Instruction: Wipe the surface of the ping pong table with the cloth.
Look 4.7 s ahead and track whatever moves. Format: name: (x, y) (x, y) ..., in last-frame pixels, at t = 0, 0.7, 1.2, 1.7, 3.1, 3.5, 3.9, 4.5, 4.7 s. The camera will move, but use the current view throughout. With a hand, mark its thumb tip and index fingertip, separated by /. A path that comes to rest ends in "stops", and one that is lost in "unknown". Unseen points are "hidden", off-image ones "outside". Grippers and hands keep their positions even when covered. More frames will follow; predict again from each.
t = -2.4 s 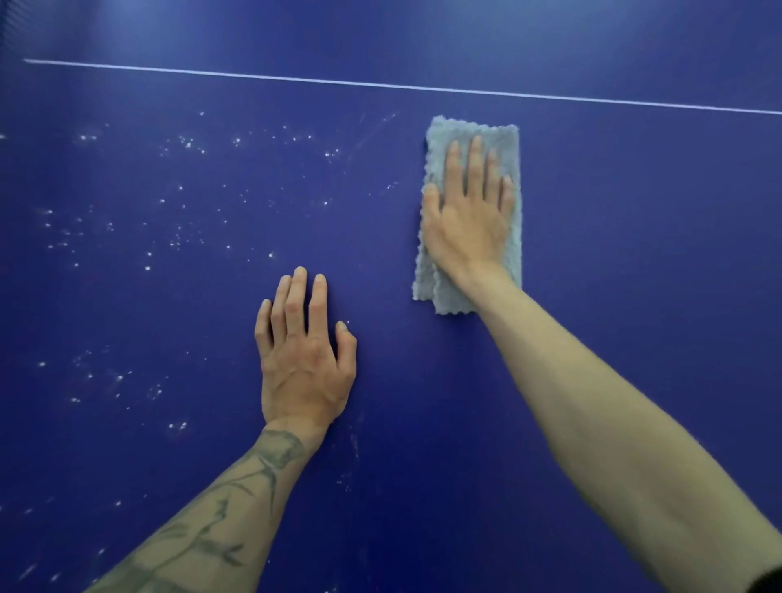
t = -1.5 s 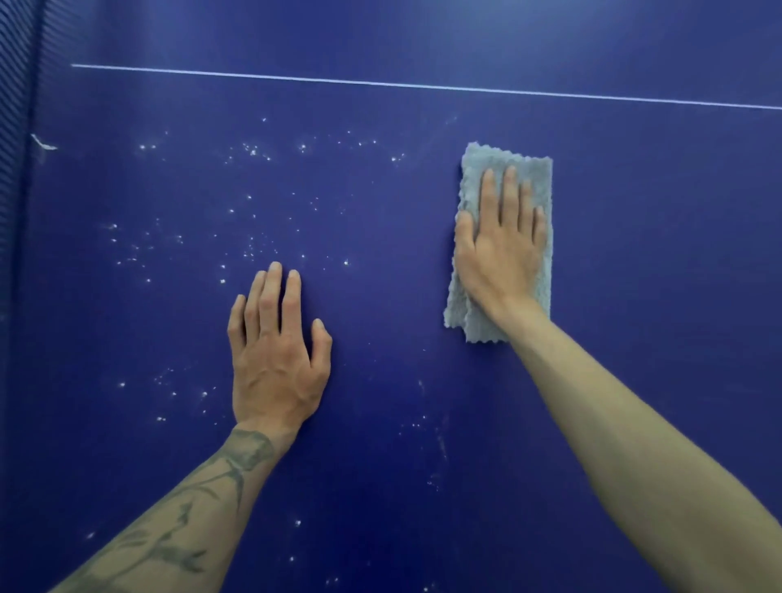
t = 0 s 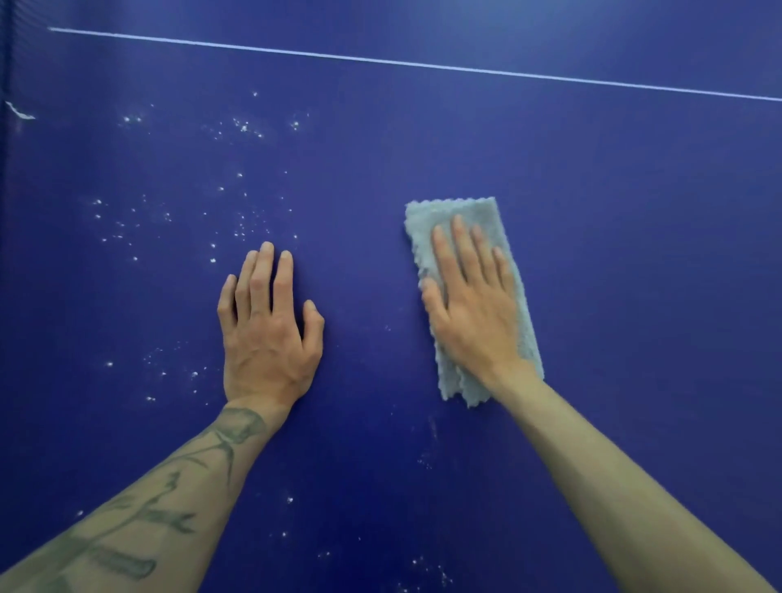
light gray cleaning cloth: (473, 300) (463, 295) (482, 329) (498, 363) (493, 481) (418, 492) (431, 463) (432, 568) (553, 549)
left hand: (300, 300)/(272, 253) (300, 300)/(276, 254) (295, 301)/(275, 255) (297, 423)/(271, 375) (299, 440)/(274, 392) (291, 441)/(275, 392) (293, 444)/(278, 393) (307, 548)/(288, 495) (307, 547)/(287, 495)
right hand: (430, 279)/(441, 226) (426, 268)/(457, 218) (445, 299)/(476, 252) (466, 330)/(503, 287) (452, 454)/(472, 401) (373, 483)/(373, 426) (390, 446)/(401, 388) (388, 557)/(389, 499) (512, 518)/(529, 463)

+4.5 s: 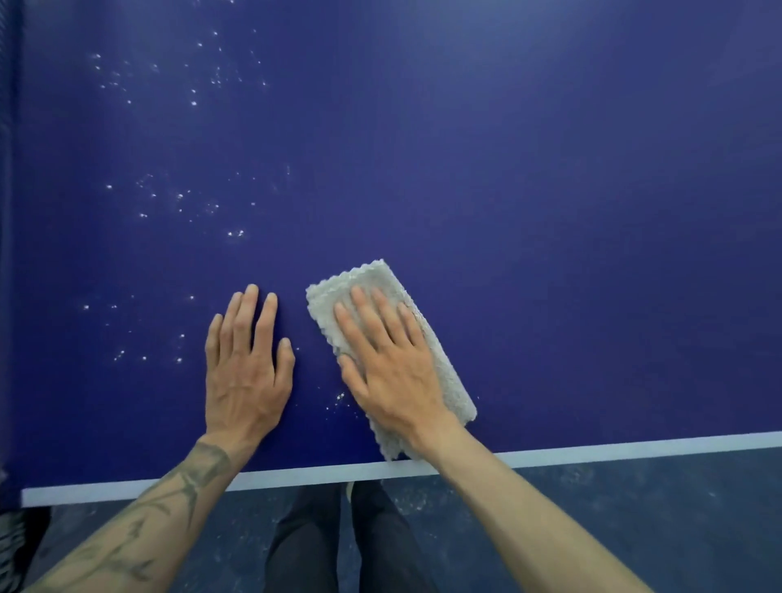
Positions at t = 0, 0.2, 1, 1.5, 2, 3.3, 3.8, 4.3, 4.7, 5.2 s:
light gray cleaning cloth: (390, 357) (499, 340) (371, 373) (367, 392) (484, 410) (408, 401) (316, 383) (265, 374) (227, 371) (208, 357)
left hand: (279, 338)/(261, 295) (279, 338)/(260, 295) (276, 338)/(259, 294) (277, 340)/(260, 296) (278, 341)/(262, 298) (272, 340)/(257, 297) (165, 330)/(153, 286) (125, 309)/(112, 265) stops
right hand: (350, 349)/(349, 298) (461, 318)/(476, 271) (334, 357)/(346, 307) (330, 373)/(345, 324) (448, 401)/(461, 354) (372, 384)/(390, 336) (281, 357)/(307, 310) (230, 347)/(253, 299) (192, 345)/(215, 298) (177, 334)/(194, 283)

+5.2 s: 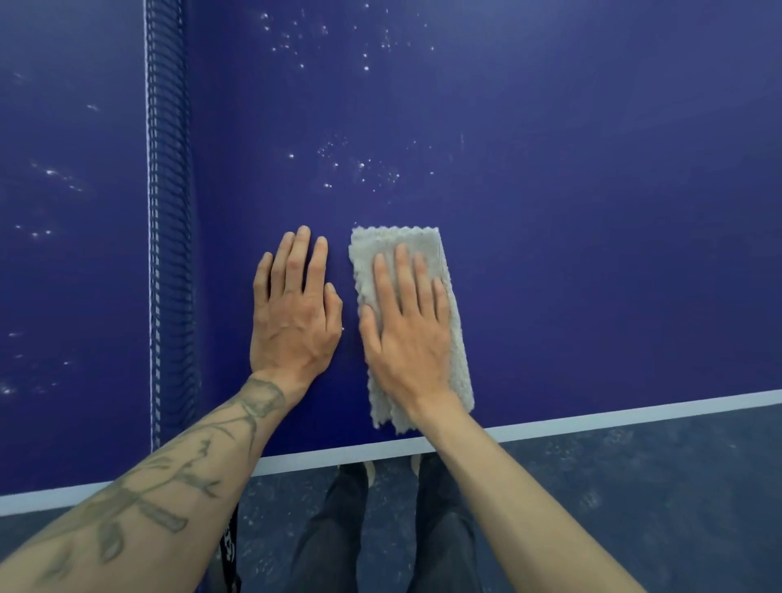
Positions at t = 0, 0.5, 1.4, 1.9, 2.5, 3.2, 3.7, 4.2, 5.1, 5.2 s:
light gray cleaning cloth: (409, 326) (411, 274) (419, 165) (417, 126) (422, 138) (461, 24) outside outside outside outside
left hand: (321, 282)/(310, 236) (322, 282)/(309, 236) (325, 170)/(305, 126) (325, 169)/(304, 127) (307, 119)/(279, 78) (303, 106)/(275, 65) (302, 108)/(273, 67) (303, 112)/(274, 71) (260, 117)/(221, 79) (259, 117)/(222, 80)
right hand: (374, 305)/(391, 255) (371, 255)/(384, 206) (381, 143)/(396, 92) (377, 102)/(390, 52) (381, 123)/(382, 73) outside outside outside outside outside

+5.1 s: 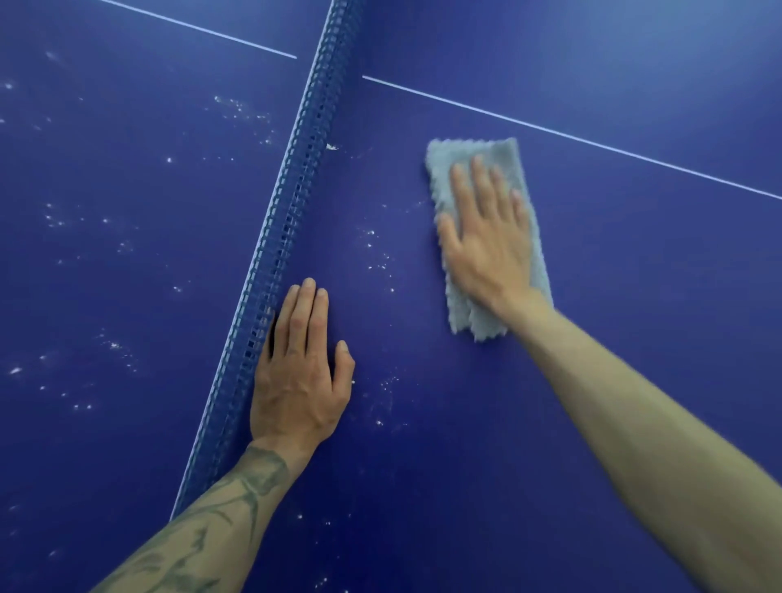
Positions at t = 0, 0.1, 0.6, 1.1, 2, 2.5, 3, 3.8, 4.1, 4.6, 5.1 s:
light gray cleaning cloth: (487, 237) (489, 197) (478, 239) (481, 286) (474, 424) (469, 478) (451, 563) outside (385, 556) (389, 464) (427, 292)
left hand: (332, 337)/(307, 288) (332, 336)/(308, 289) (333, 340)/(309, 290) (332, 339)/(311, 290) (302, 447)/(288, 397) (302, 452)/(289, 398) (280, 514)/(271, 458) (253, 567)/(247, 506) (245, 558)/(238, 497) (265, 471)/(252, 418) (292, 389)/(274, 344)
right hand: (447, 213)/(461, 163) (452, 167)/(476, 121) (439, 211)/(462, 162) (445, 259)/(472, 210) (437, 395)/(456, 342) (438, 446)/(462, 392) (421, 524)/(454, 469) outside/(315, 572) (352, 525)/(390, 473) (350, 435)/(372, 379) (387, 268)/(405, 218)

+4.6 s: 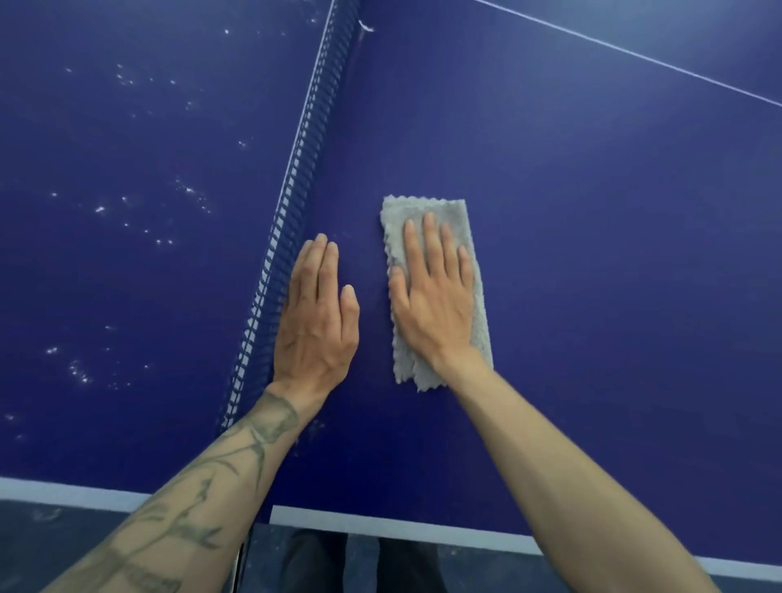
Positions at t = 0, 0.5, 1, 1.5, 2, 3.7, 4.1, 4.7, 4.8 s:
light gray cleaning cloth: (435, 291) (458, 155) (436, 44) (422, 33) (415, 71) (377, 363) (334, 411) (323, 497) (330, 508)
left hand: (338, 282)/(322, 243) (351, 225)/(332, 191) (356, 229)/(338, 196) (356, 232)/(337, 200) (353, 231)/(335, 196) (300, 388)/(283, 350) (253, 445)/(246, 402) (250, 531)/(243, 478) (255, 541)/(254, 492)
right hand: (402, 267)/(417, 221) (425, 130)/(438, 88) (406, 13)/outside (381, 6)/outside (369, 49)/(372, 6) (327, 368)/(303, 323) (280, 405)/(274, 350) (275, 501)/(268, 446) (280, 529)/(265, 477)

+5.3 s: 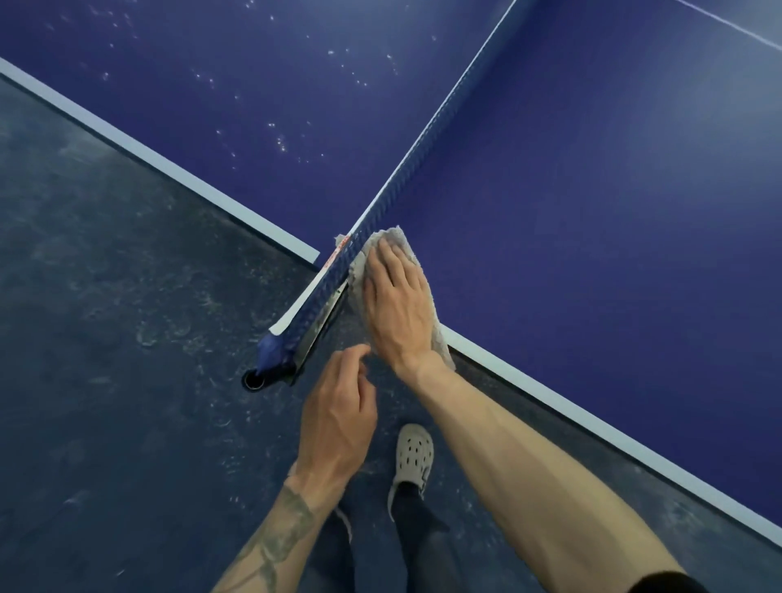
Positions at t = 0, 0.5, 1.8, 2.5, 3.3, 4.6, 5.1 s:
light gray cleaning cloth: (397, 297) (359, 335) (136, 143) outside outside outside outside
left hand: (360, 377)/(369, 349) (281, 447)/(294, 422) (40, 123)/(64, 80) outside outside outside outside
right hand: (372, 275)/(375, 247) (357, 344)/(347, 340) (167, 116)/(168, 116) outside outside outside outside

